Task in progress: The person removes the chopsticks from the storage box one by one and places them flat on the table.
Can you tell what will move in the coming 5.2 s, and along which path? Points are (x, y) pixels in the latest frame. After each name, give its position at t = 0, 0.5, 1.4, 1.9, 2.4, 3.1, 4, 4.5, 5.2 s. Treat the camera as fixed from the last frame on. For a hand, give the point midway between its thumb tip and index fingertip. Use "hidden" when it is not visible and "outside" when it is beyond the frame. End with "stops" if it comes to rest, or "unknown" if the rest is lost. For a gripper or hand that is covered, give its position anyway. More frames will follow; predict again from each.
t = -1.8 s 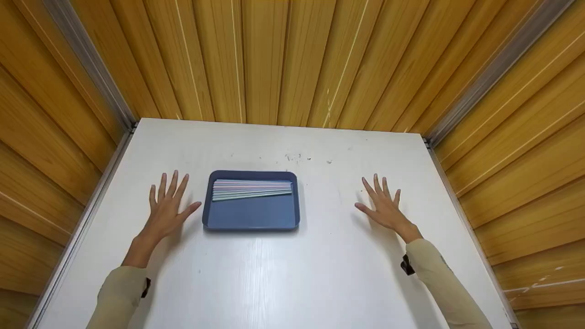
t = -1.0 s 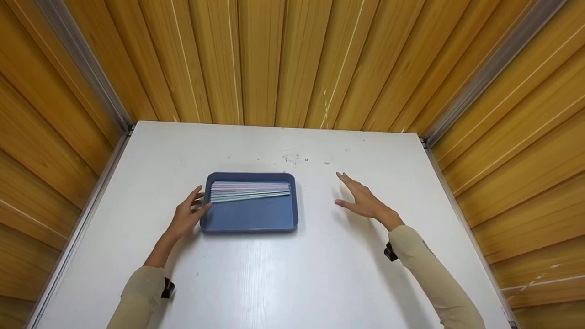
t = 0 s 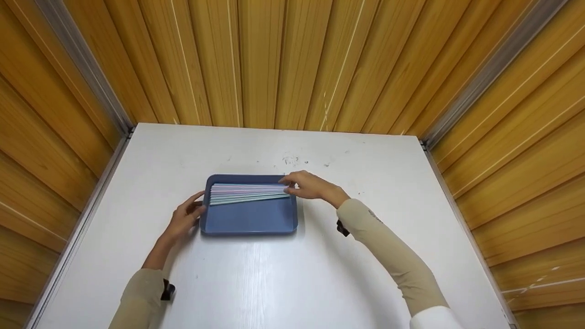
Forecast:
pale green straw-like chopstick: (250, 199) (250, 199) (250, 200) (251, 203) (252, 205) (249, 193) (288, 167) (305, 172) (309, 194)
right hand: (286, 191) (261, 199) (253, 206) (253, 207) (252, 209) (251, 195) (291, 169) (308, 173) (311, 191)

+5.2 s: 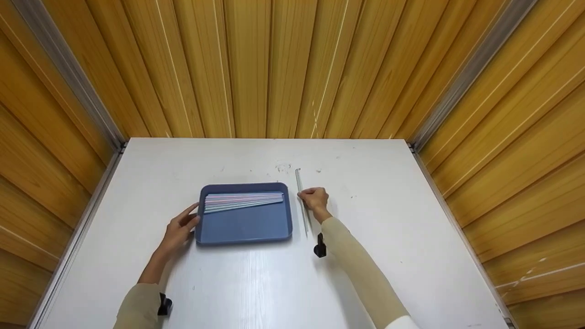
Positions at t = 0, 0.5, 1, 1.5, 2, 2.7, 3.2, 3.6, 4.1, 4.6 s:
right hand: (304, 197) (304, 200) (306, 200) (293, 190) (257, 199) (252, 211) stops

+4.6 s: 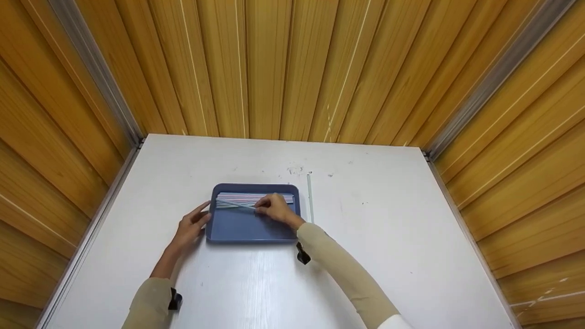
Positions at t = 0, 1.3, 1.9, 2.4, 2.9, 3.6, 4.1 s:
light blue straw-like chopstick: (257, 209) (308, 180) (329, 189) (326, 205) (323, 207) stops
right hand: (260, 211) (312, 183) (332, 192) (330, 207) (327, 210) (326, 205) (299, 193)

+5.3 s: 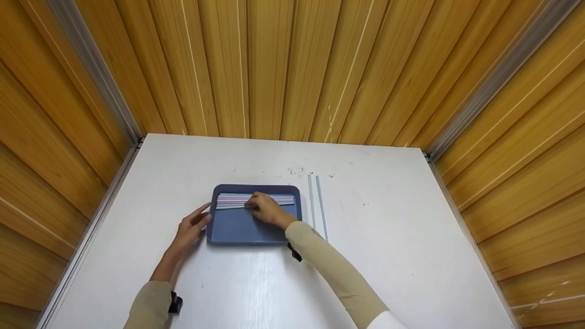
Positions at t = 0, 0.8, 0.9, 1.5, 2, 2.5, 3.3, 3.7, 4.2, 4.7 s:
pale green straw-like chopstick: (255, 206) (255, 212) (255, 212) (254, 207) (261, 200) (270, 194) (320, 188) (336, 202) (330, 209) (330, 210)
right hand: (254, 211) (248, 215) (248, 214) (250, 208) (257, 198) (267, 189) (323, 184) (339, 194) (333, 200) (332, 201)

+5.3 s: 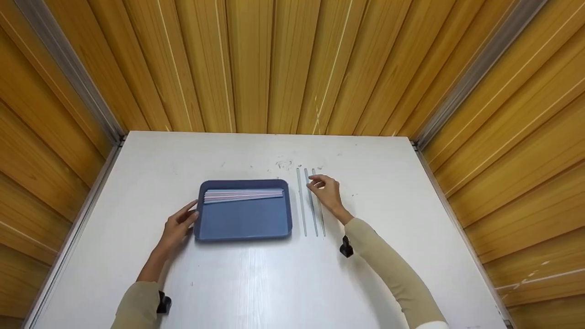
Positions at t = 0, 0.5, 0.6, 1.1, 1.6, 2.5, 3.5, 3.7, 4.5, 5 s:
light blue straw-like chopstick: (243, 198) (243, 198) (243, 198) (243, 198) (244, 200) (244, 203) (245, 201) (245, 198) (261, 179) (293, 173)
right hand: (313, 184) (276, 184) (268, 185) (248, 199) (247, 205) (240, 207) (245, 204) (246, 200) (262, 178) (295, 172)

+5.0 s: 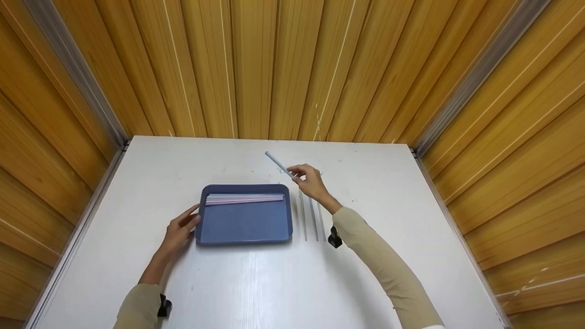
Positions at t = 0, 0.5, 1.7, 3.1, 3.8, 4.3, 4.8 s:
light blue straw-like chopstick: (293, 177) (322, 184) (332, 208) stops
right hand: (295, 177) (323, 180) (335, 201) (323, 195) (264, 200) (246, 206) (248, 206)

